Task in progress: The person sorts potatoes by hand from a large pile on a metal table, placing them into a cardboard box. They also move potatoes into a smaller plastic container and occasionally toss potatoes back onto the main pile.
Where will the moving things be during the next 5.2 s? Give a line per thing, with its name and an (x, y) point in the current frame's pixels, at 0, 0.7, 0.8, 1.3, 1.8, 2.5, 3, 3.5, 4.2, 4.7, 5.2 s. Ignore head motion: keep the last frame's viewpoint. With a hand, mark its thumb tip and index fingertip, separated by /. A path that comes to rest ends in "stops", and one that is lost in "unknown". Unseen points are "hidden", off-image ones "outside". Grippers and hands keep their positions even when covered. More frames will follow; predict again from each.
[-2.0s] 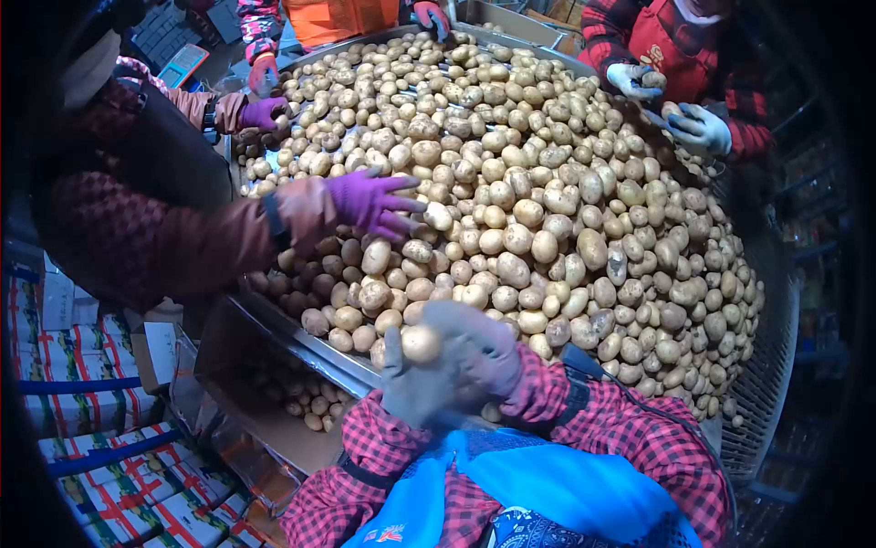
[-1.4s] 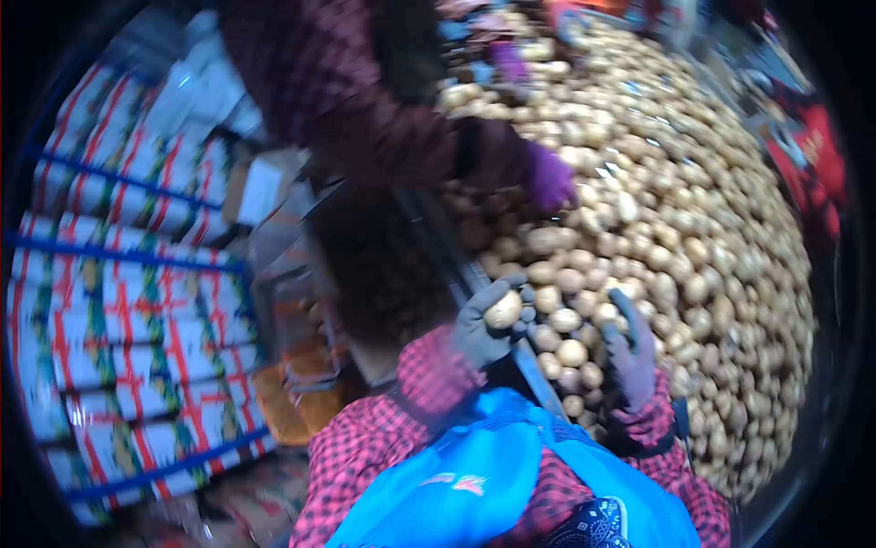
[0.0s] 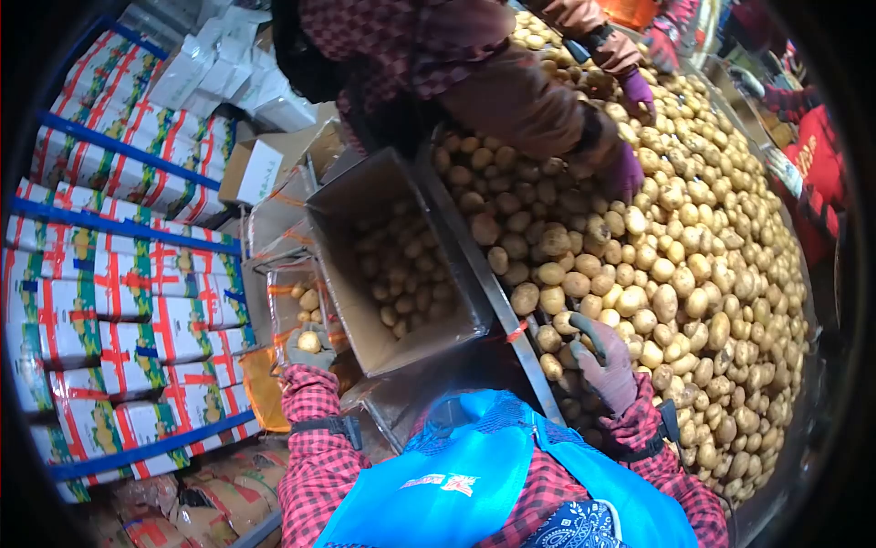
left hand: (294, 325)/(301, 317) (507, 299)/(496, 283) (520, 289)/(507, 257) (655, 368)/(673, 274) (693, 386)/(723, 320) (688, 369)/(701, 307) (634, 312)/(632, 254) (537, 299)/(545, 279) (535, 299)/(546, 276) (534, 299)/(546, 276) (536, 267)/(547, 260)
right hand: (576, 353)/(577, 322) (602, 278)/(618, 245) (612, 267)/(627, 230) (695, 410)/(734, 347) (711, 425)/(746, 378) (705, 408)/(733, 359) (687, 381)/(715, 337) (672, 304)/(695, 257) (671, 172)/(692, 154) (606, 255)/(609, 226) (560, 324)/(580, 269)

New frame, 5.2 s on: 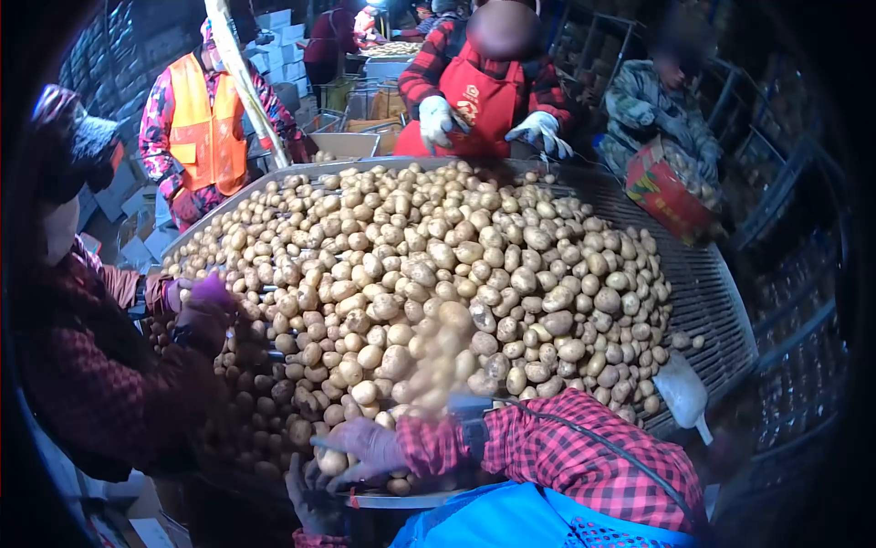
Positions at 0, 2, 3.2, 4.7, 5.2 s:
left hand: (293, 472)/(299, 455) outside/(287, 543) (296, 470)/(308, 461) (356, 490)/(341, 466) (335, 485)/(330, 459)
right hand: (344, 480)/(314, 441) (340, 458)/(310, 433) (322, 352)/(319, 334) (319, 379)/(324, 368) (327, 427)/(326, 411)

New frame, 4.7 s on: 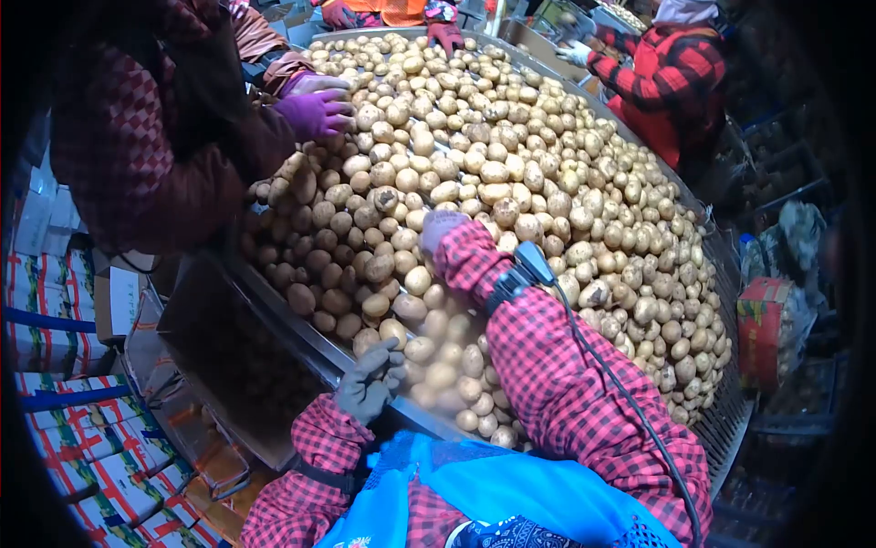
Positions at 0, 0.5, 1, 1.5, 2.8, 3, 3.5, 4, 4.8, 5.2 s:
small tan potato: hidden (368, 378) (372, 384) (345, 379) hidden hidden hidden hidden hidden hidden
round pinkish potato: hidden hidden hidden hidden hidden hidden hidden hidden (382, 369) (376, 413)
left hand: (390, 377)/(393, 343) (374, 360)/(386, 329) (378, 367)/(389, 341) (337, 359)/(360, 337) (316, 355)/(334, 345) (335, 342)/(355, 342) (317, 346)/(341, 341) (320, 341)/(344, 340) (356, 350)/(388, 343) (361, 366)/(400, 362)
right hand: (427, 241)/(436, 234) (418, 297)/(420, 278) (400, 200)/(401, 197) (378, 320)/(366, 289) (494, 310)/(508, 268) (489, 269)/(505, 226) (462, 243)/(476, 203) (497, 212)/(500, 180) (467, 274)/(463, 242) (429, 361)/(409, 325)

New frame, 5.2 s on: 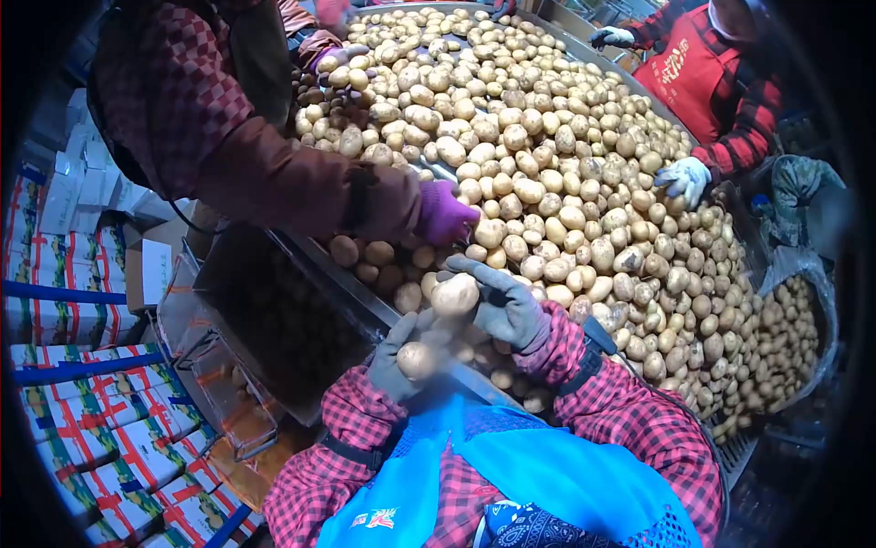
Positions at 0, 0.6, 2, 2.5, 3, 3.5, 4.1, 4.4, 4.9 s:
round pinkish potato: (416, 360) (324, 337) hidden hidden hidden hidden hidden hidden hidden
large pale potato: (456, 295) (301, 306) hidden hidden hidden hidden hidden hidden hidden
large round potato: hidden hidden hidden hidden hidden hidden (608, 199) (469, 362) (465, 389)
left hand: (405, 311)/(442, 310) (311, 315)/(333, 303) (345, 381)/(364, 363) (399, 368)/(422, 350) (422, 355)/(444, 339) (425, 345)/(447, 333) (439, 334)/(467, 322) (456, 335)/(481, 332) (452, 362)/(478, 323)
right hand: (473, 304)/(454, 269) (512, 354)/(481, 335) (536, 358)/(542, 326) (478, 300)/(484, 257) (516, 317)/(516, 287) (562, 334)/(573, 295) (607, 224)/(601, 187) (550, 287)/(542, 247) (535, 234)/(539, 205)

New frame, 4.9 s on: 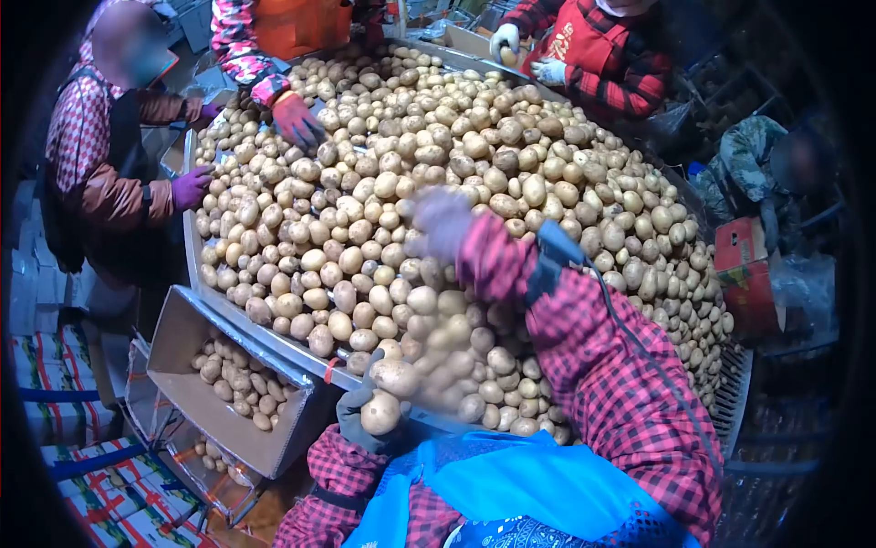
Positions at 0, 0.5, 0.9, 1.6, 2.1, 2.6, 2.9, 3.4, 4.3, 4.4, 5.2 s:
large round potato: (381, 414) (372, 419) (356, 429) (260, 502) hidden hidden hidden hidden hidden hidden hidden
large oval potato: (396, 378) (384, 380) (320, 427) (247, 474) hidden hidden hidden hidden hidden hidden hidden
small pale potato: hidden hidden hidden hidden hidden hidden hidden hidden (354, 380) (353, 380) (320, 403)
oval pale potato: hidden hidden hidden hidden hidden hidden hidden hidden hidden (355, 236) (306, 377)
left hand: (358, 390)/(380, 350) (352, 393)/(369, 354) (339, 397)/(355, 365) (218, 495)/(226, 472) (213, 461)/(223, 446) (360, 350)/(378, 340) (356, 359)/(375, 350) (337, 373)/(353, 360) (342, 363)/(351, 350) (342, 364)/(348, 345) (279, 377)/(304, 370)
right hand: (415, 253)/(415, 223) (360, 311)/(352, 303) (339, 391)/(325, 376) (365, 361)/(349, 366) (422, 382)/(413, 351) (472, 307)/(452, 261) (386, 242)/(375, 211) (360, 274)/(361, 265) (362, 253)/(360, 215) (350, 247)/(350, 227) (312, 364)/(303, 363)

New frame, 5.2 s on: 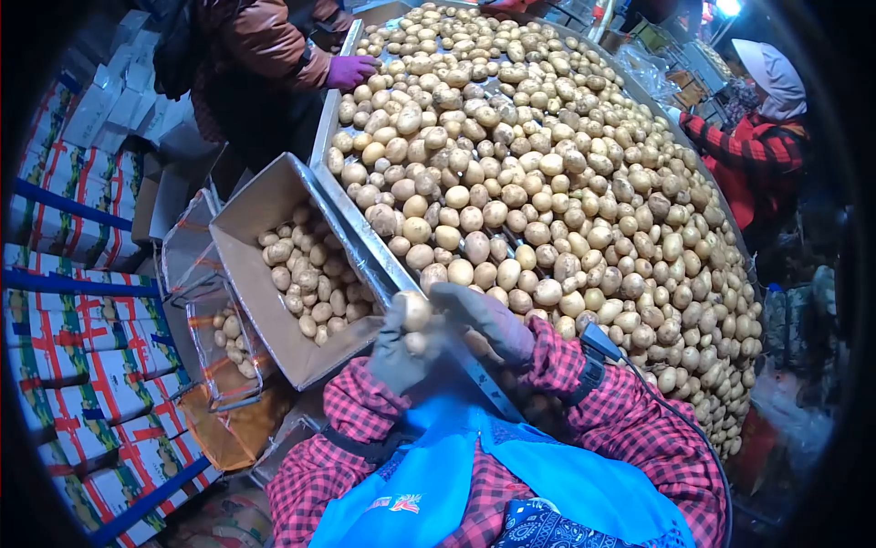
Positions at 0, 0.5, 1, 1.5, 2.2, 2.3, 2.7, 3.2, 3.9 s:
small pale potato: (416, 342) (382, 332) (452, 344) (455, 333) (461, 335) (449, 336) (290, 364) hidden hidden
small yellow potato: hidden hidden hidden (463, 310) (462, 311) (450, 314) (282, 355) hidden hidden
left hand: (384, 298)/(415, 303) (371, 295)/(390, 293) (452, 306)/(479, 306) (450, 297)/(470, 289) (450, 303)/(471, 297) (438, 301)/(459, 296) (264, 335)/(272, 332) (168, 433)/(180, 413) (458, 323)/(458, 297)
right hand: (453, 305)/(432, 297) (548, 187)/(557, 174) (528, 193)/(525, 168) (511, 257)/(502, 246) (559, 196)/(564, 196) (543, 223)/(543, 223) (445, 331)/(433, 325) (309, 449)/(293, 412) (602, 349)/(629, 310)

